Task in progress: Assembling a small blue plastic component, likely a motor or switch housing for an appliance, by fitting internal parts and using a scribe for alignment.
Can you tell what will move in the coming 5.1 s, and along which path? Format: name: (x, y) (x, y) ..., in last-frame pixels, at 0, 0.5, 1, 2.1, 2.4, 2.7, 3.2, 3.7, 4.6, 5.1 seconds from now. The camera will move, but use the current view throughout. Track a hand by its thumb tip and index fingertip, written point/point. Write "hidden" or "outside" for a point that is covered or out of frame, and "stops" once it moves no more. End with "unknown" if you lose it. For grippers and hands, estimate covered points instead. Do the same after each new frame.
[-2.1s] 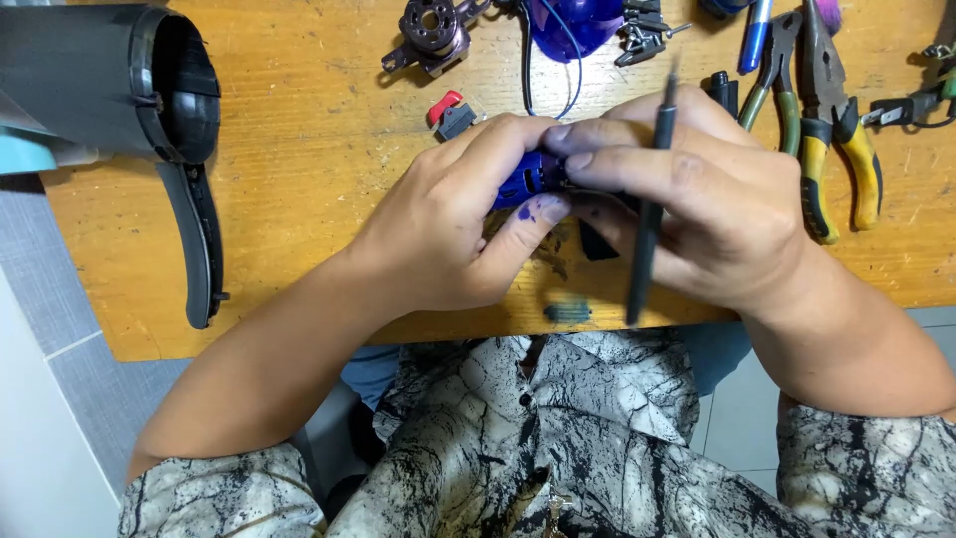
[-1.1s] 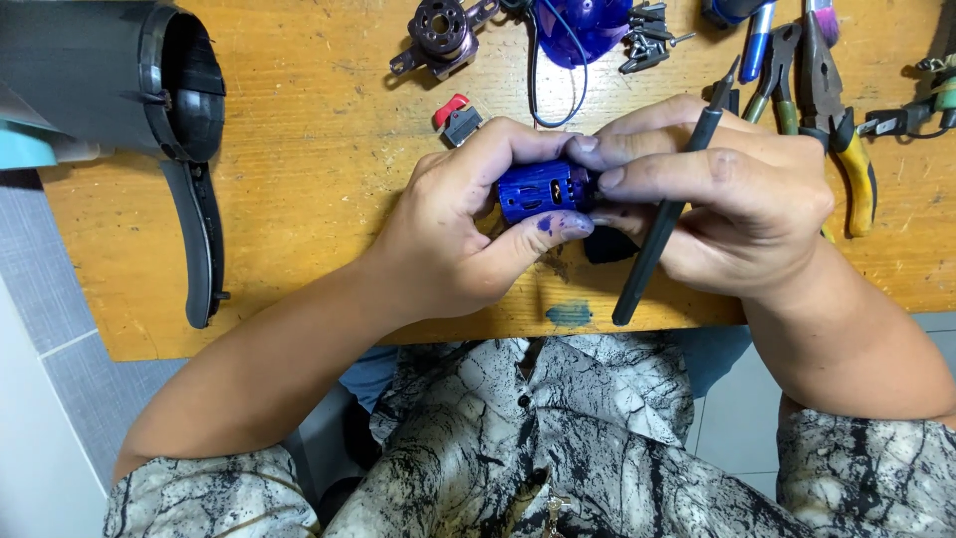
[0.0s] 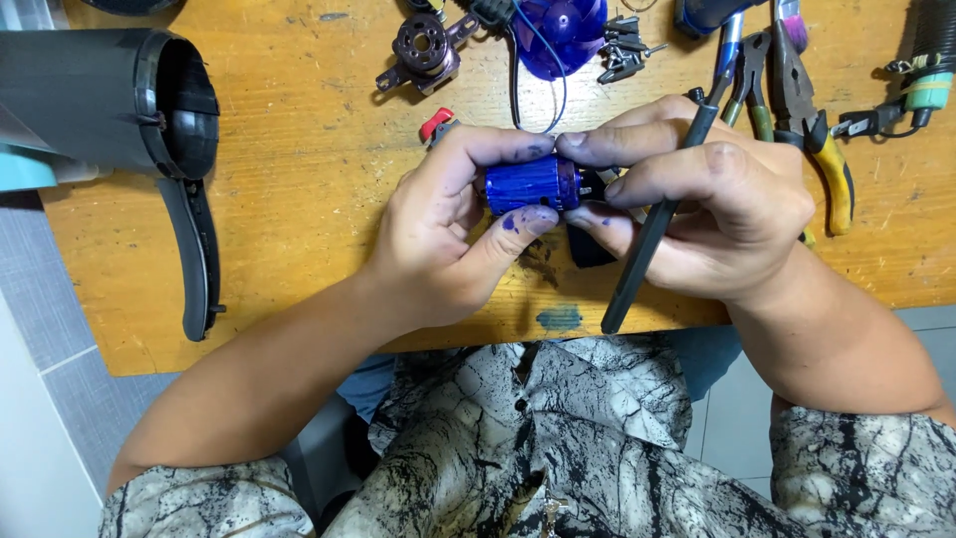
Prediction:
dark gray precision screwdriver: (668, 205) (665, 195) (659, 195) (634, 184) (652, 182) (652, 193) (655, 194) (642, 197) (646, 200) (644, 208)
left hand: (545, 220)/(536, 144) (547, 214)/(542, 161) (543, 212)/(540, 168) (535, 201)/(531, 150) (541, 218)/(520, 141) (545, 220)/(531, 158) (552, 235)/(535, 136) (534, 214)/(537, 147) (538, 227)/(533, 152) (526, 230)/(525, 156)
right hand: (576, 222)/(618, 187) (581, 226)/(617, 185) (581, 233)/(601, 174) (574, 213)/(571, 138) (576, 209)/(589, 130) (578, 218)/(586, 141) (580, 221)/(587, 149) (579, 219)/(574, 158) (591, 211)/(579, 141) (586, 220)/(582, 155)

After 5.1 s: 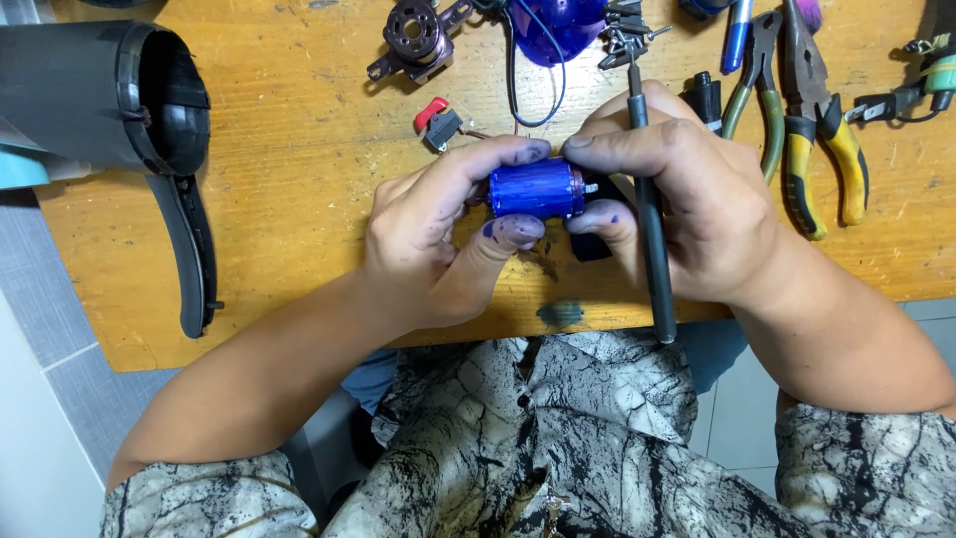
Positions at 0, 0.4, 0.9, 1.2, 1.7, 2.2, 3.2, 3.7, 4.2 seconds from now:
blue cylindrical motor: (536, 190) (535, 194) (537, 195) (536, 193) (538, 194) (536, 190) (531, 190) (531, 186) (518, 136)
dark gray precision screwdriver: (648, 199) (649, 201) (654, 201) (653, 202) (653, 201) (651, 199) (644, 200) (638, 203) (669, 165)
left hand: (524, 223)/(523, 145) (533, 227)/(529, 147) (531, 227)/(528, 151) (529, 227)/(529, 151) (531, 232)/(530, 151) (533, 224)/(527, 146) (525, 213)/(530, 155) (536, 213)/(535, 153) (473, 124)/(542, 148)
right hand: (586, 212)/(583, 144) (588, 213)/(585, 153) (585, 228)/(587, 153) (585, 226)/(587, 152) (588, 219)/(589, 148) (587, 219)/(590, 149) (580, 220)/(583, 154) (574, 222)/(574, 156) (585, 223)/(599, 68)

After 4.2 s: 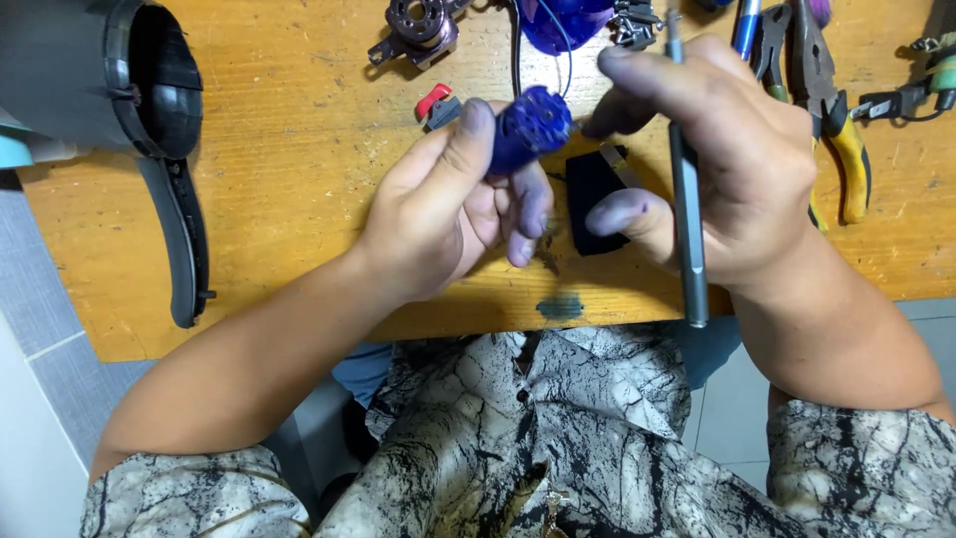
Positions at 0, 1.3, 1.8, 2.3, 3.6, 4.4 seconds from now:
blue cylindrical motor: (527, 131) (539, 155) (535, 165) (537, 168) (540, 174) (541, 182)
dark gray precision screwdriver: (683, 164) (654, 167) (649, 183) (652, 184) (656, 193) (658, 197)
left hand: (482, 118)/(550, 144) (562, 208)/(552, 111) (552, 206)/(549, 128) (554, 210)/(550, 132) (554, 211)/(554, 132) (552, 218)/(556, 145)
right hand: (595, 221)/(614, 63) (586, 197)/(583, 105) (590, 204)/(586, 125) (585, 204)/(591, 129) (592, 207)/(590, 135) (598, 209)/(597, 142)

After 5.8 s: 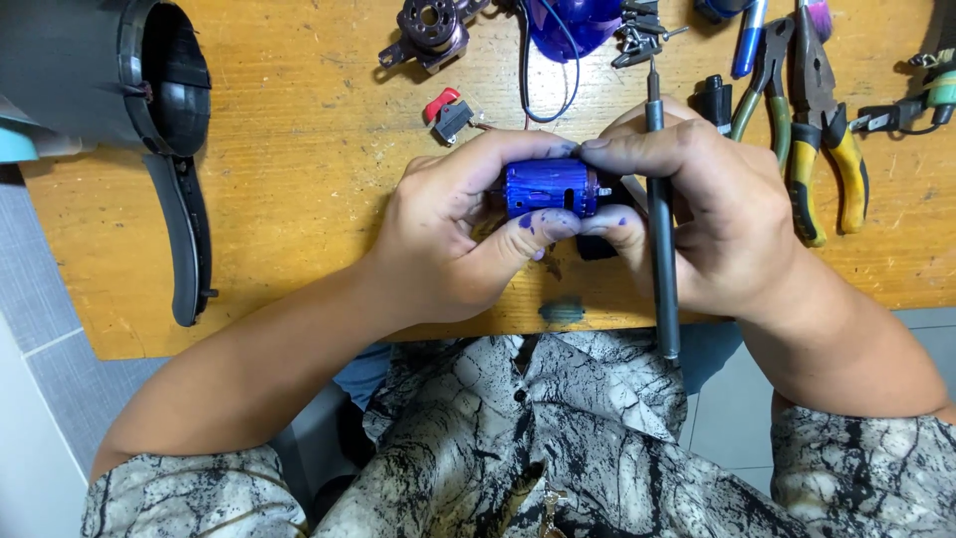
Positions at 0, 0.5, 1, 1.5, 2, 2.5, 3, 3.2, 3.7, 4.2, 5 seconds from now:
dark gray precision screwdriver: (662, 208) (667, 213) (671, 212) (667, 216) (662, 216) (655, 217) (664, 217) (665, 220) (662, 187) (652, 195) (665, 195)
left hand: (561, 224)/(562, 148) (563, 228)/(564, 153) (564, 233)/(566, 154) (565, 232)/(567, 165) (560, 232)/(567, 171) (567, 230)/(573, 177) (563, 237)/(572, 166) (564, 242)/(573, 170) (530, 150)/(542, 190) (532, 149)/(559, 215) (535, 171)/(573, 212)
right hand: (611, 219)/(602, 153) (608, 228)/(611, 152) (606, 231)/(616, 154) (606, 231)/(610, 158) (608, 236)/(608, 169) (597, 236)/(599, 165) (608, 238)/(606, 171) (599, 237)/(610, 173) (582, 232)/(600, 99) (588, 208)/(587, 126) (608, 204)/(597, 119)

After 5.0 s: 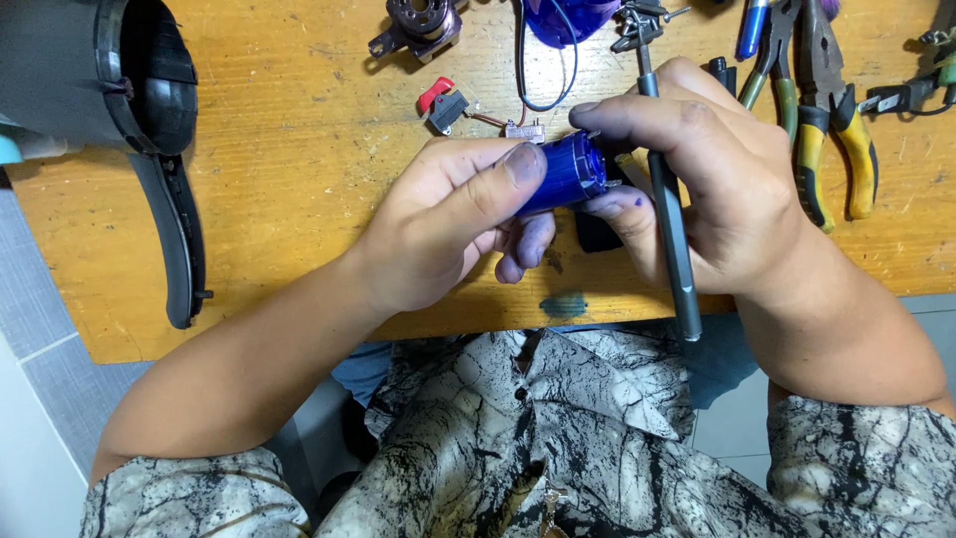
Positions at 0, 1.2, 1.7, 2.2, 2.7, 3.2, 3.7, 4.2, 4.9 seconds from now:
blue cylindrical motor: (560, 173) (573, 210) (534, 179) (464, 164) (475, 181) (480, 203) (459, 229) (536, 209) (541, 173)
dark gray precision screwdriver: (665, 187) (687, 202) (672, 197) (688, 187) (682, 189) (680, 190) (682, 203) (681, 197) (685, 188)
left hand: (530, 165)/(571, 206) (579, 273)/(598, 253) (556, 242)/(583, 166) (443, 117)/(495, 204) (474, 131)/(505, 207) (475, 164)/(506, 237) (420, 141)/(490, 276) (536, 217)/(593, 194) (558, 198)/(519, 131)
right hand: (606, 198)/(593, 110) (640, 209)/(589, 140) (607, 212)/(591, 114) (615, 197)/(608, 104) (607, 198)/(601, 108) (606, 200)/(601, 110) (609, 219)/(603, 129) (605, 211)/(602, 126) (601, 196)/(580, 108)

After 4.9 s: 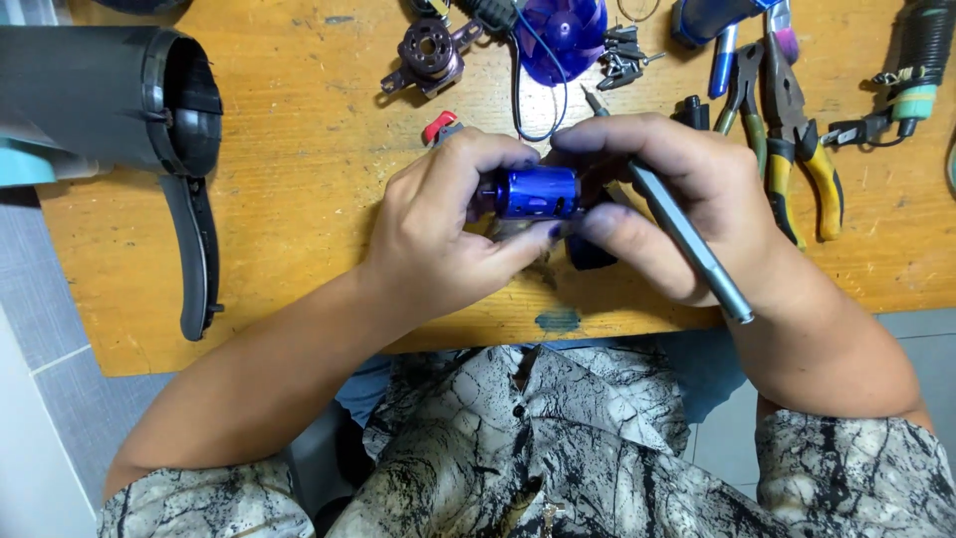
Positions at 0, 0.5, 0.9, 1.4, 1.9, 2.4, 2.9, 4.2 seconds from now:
blue cylindrical motor: (538, 193) (555, 179) (556, 188) (559, 201) (543, 181) stops
dark gray precision screwdriver: (666, 206) (690, 199) (689, 202) (693, 205) (699, 218) (680, 222) stops
left hand: (554, 216)/(519, 155) (548, 220)/(541, 133) (545, 224)/(540, 140) (551, 235)/(551, 157) (537, 212)/(539, 141) (538, 218)/(535, 148) stops
right hand: (592, 213)/(572, 137) (620, 182)/(594, 138) (611, 188)/(597, 148) (612, 200)/(608, 173) (622, 202)/(610, 145) (599, 219)/(602, 185) (599, 217)/(603, 187) (592, 215)/(601, 180)

